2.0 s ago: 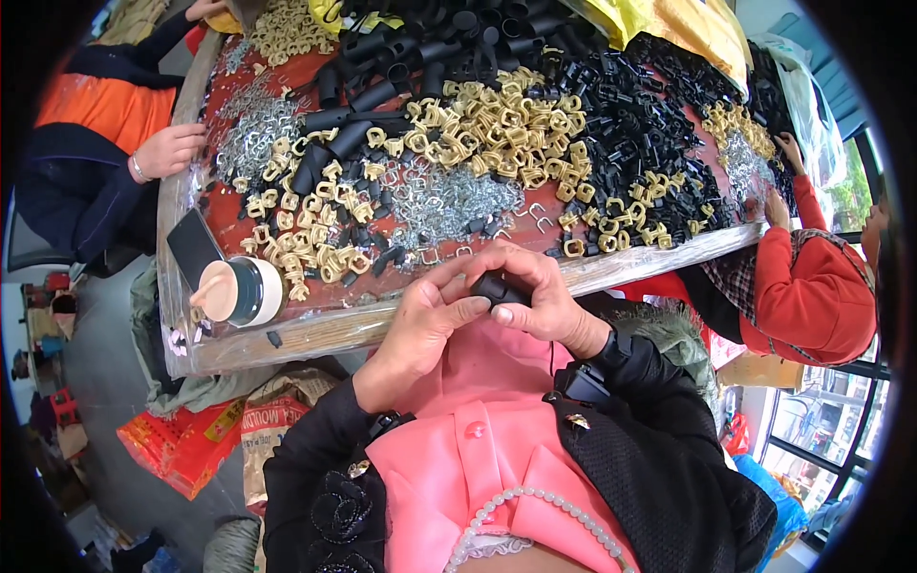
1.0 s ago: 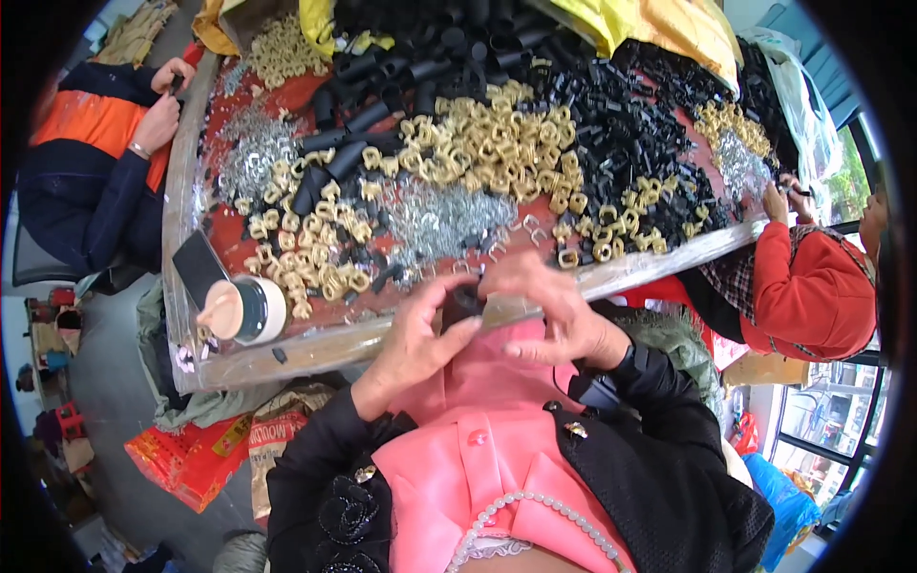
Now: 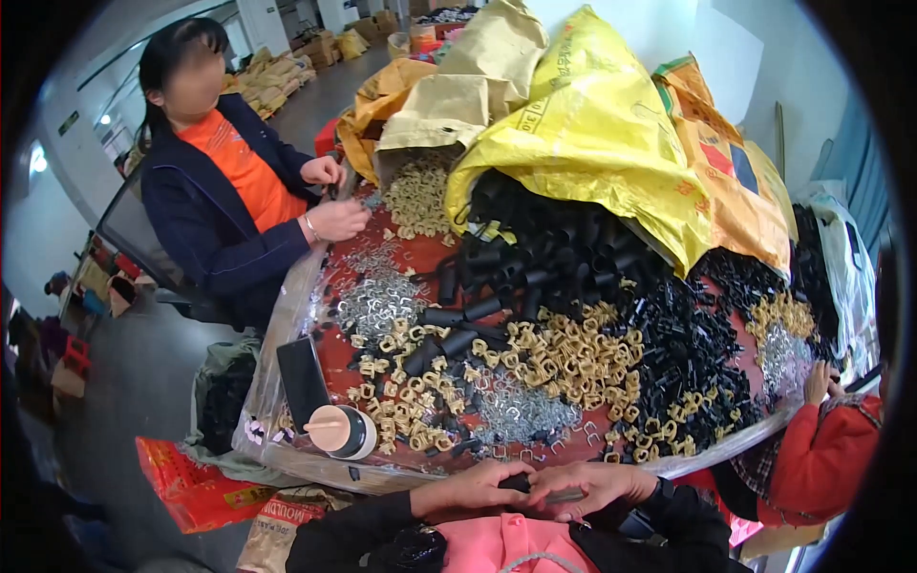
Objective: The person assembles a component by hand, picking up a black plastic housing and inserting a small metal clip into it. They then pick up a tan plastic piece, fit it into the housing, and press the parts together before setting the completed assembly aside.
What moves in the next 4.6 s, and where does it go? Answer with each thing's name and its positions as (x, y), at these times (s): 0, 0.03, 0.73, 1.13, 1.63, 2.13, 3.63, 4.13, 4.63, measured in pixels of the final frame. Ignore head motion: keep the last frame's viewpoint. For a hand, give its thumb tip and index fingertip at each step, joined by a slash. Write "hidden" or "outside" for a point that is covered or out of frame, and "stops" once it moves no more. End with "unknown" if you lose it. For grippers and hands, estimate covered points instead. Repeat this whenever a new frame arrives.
black cylindrical assembly: (516, 484) (516, 484) (611, 511) hidden hidden hidden hidden hidden hidden
left hand: (525, 498)/(538, 475) (527, 497)/(539, 474) (570, 510)/(584, 466) (570, 508)/(583, 480) (501, 455)/(503, 444) (512, 404)/(507, 388) (491, 451)/(505, 447) (525, 475)/(526, 462) (533, 459)/(527, 459)
right hand: (559, 520)/(534, 507) (559, 519)/(535, 504) (618, 530)/(628, 499) (689, 564)/(700, 552) (578, 438)/(580, 431) (621, 410)/(626, 401) (550, 446)/(544, 439) (531, 466)/(529, 463) (540, 459)/(535, 455)

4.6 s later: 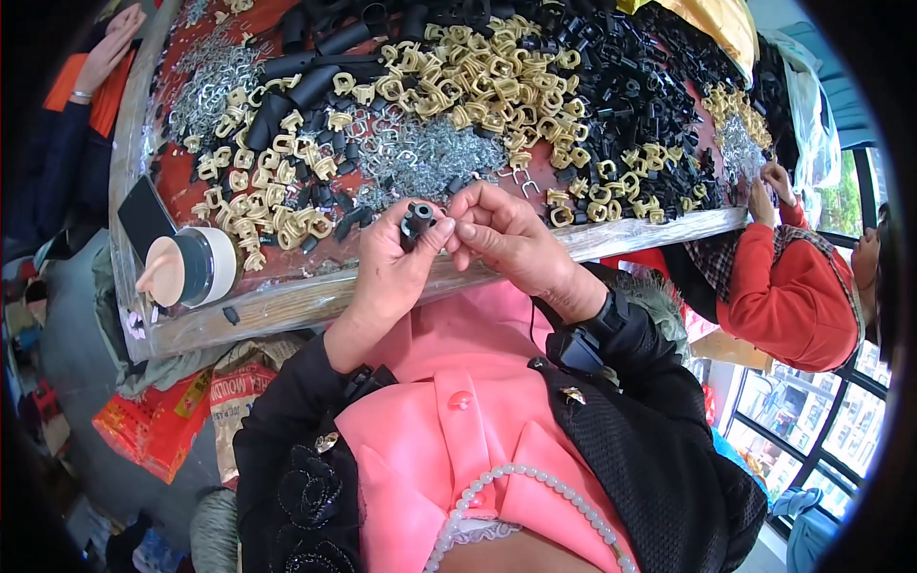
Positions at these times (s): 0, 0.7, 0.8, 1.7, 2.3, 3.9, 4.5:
small black plastic housing: (417, 223) (454, 246) (458, 251) (463, 235) (447, 232) hidden (437, 238)
left hand: (452, 223)/(443, 224) (436, 233)/(466, 226) (441, 239)/(470, 232) (447, 234)/(464, 224) (433, 233)/(450, 227) unknown
right hand: (462, 221)/(454, 216) (479, 255)/(473, 241) (476, 258)/(470, 246) (594, 173)/(598, 167) (571, 167)/(571, 149) (551, 186)/(553, 176) (550, 177)/(548, 169)

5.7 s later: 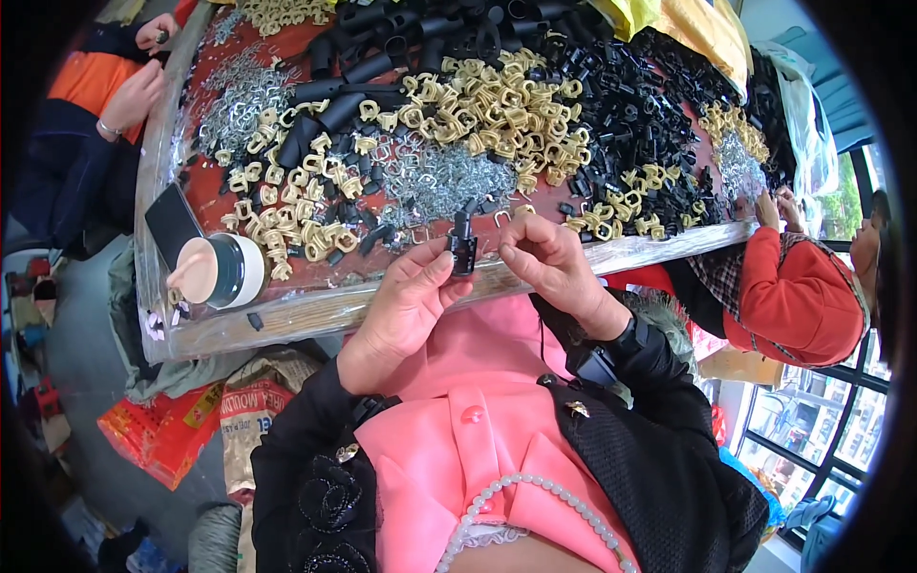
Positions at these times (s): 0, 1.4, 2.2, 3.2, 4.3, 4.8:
small black plastic housing: (463, 251) (471, 261) (473, 255) (441, 251) (471, 250) (449, 243)
tan plastic piece: (524, 212) hidden (484, 258) (443, 255) (466, 253) (446, 253)
left hand: (443, 256)/(462, 240) (456, 268)/(468, 255) (465, 269)/(473, 249) (433, 255)/(443, 251) (464, 258)/(479, 249) (443, 253)/(454, 242)
right hand: (502, 253)/(506, 253) (529, 221)/(526, 202) (493, 245)/(496, 248) (493, 213)/(496, 197) (472, 289)/(479, 243) (539, 92)/(539, 72)

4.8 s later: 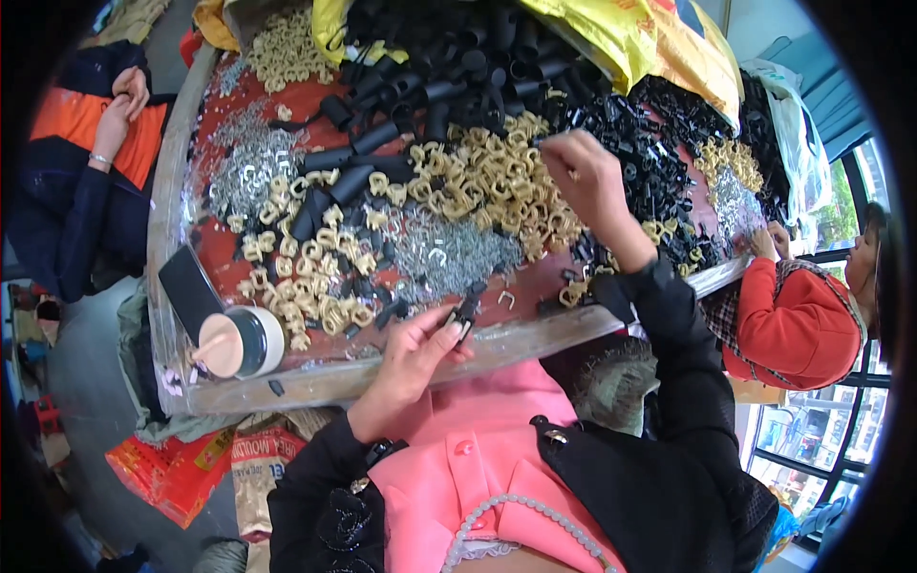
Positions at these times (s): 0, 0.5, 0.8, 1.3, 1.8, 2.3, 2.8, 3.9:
black plastic tube with lever: hidden hidden (550, 178) (510, 297) (499, 306) (500, 307) (497, 339) (586, 355)
left hand: (457, 329)/(466, 315) (447, 331)/(454, 312) (462, 313)/(465, 293) (475, 324)/(472, 303) (461, 313)/(462, 293) (474, 324)/(448, 271) (470, 337)/(440, 264) (526, 330)/(526, 300)
right hand: (546, 164)/(546, 145) (537, 105)/(528, 75) (539, 160)/(545, 147) (504, 280)/(501, 263) (500, 312)/(494, 287) (503, 317)/(494, 285) (539, 379)/(469, 280) (617, 335)/(563, 326)

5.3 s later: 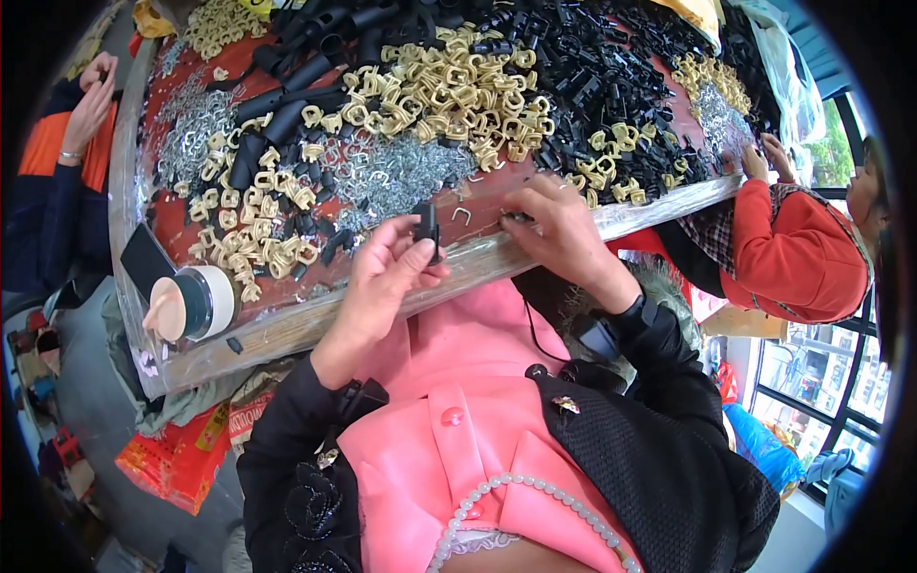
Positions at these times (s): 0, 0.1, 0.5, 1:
left hand: (423, 244)/(430, 228) (415, 244)/(423, 230) (418, 251)/(427, 233) (452, 259)/(439, 235)
right hand: (514, 221)/(517, 205) (514, 217)/(517, 203) (511, 212)/(515, 203) (456, 245)/(455, 245)

